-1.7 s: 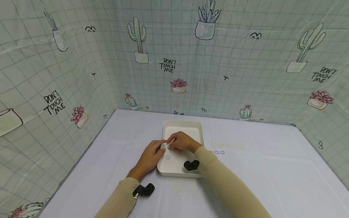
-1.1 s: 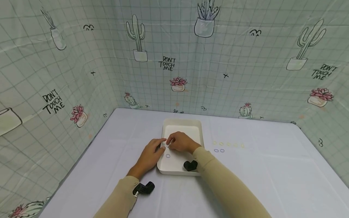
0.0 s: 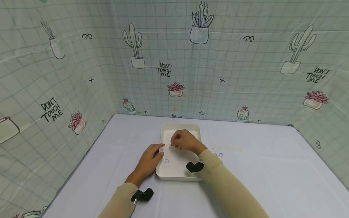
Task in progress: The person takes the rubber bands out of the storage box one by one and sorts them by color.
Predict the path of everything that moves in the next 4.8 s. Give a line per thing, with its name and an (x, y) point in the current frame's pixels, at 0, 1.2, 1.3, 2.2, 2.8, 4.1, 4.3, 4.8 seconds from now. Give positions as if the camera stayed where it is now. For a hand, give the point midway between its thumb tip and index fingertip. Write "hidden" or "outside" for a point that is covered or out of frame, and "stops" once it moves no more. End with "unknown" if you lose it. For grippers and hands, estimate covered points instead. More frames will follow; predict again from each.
purple rubber band: (172, 144) (198, 138) (202, 138) (222, 136) (225, 140) (228, 152) stops
right hand: (173, 142) (199, 136) (203, 136) (222, 134) (227, 138) (228, 151) stops

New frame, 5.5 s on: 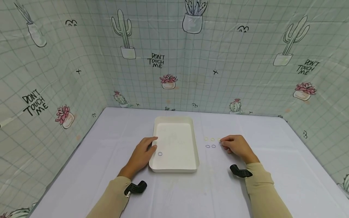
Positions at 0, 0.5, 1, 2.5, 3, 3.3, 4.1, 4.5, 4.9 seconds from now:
right hand: (222, 142) (222, 143) (223, 141) (211, 136) (200, 139) (198, 137) (187, 133) (181, 133) (173, 134)

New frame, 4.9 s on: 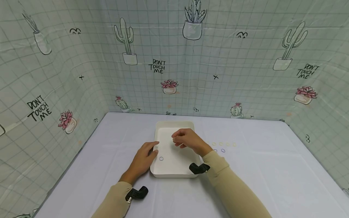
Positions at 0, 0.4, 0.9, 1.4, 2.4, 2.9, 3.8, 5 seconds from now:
purple rubber band: (161, 159) (161, 159) (161, 159) (161, 159) (161, 159) (161, 160) (165, 144) (202, 140)
right hand: (174, 138) (170, 143) (166, 147) (163, 153) (163, 157) (165, 157) (168, 144) (203, 137)

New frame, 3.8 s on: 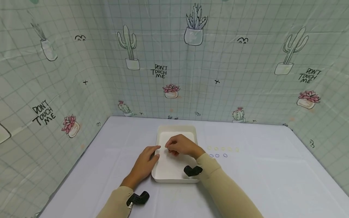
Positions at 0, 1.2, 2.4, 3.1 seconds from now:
purple rubber band: (166, 148) (203, 144) (233, 149) (233, 153)
right hand: (169, 147) (204, 141) (234, 146) (234, 150)

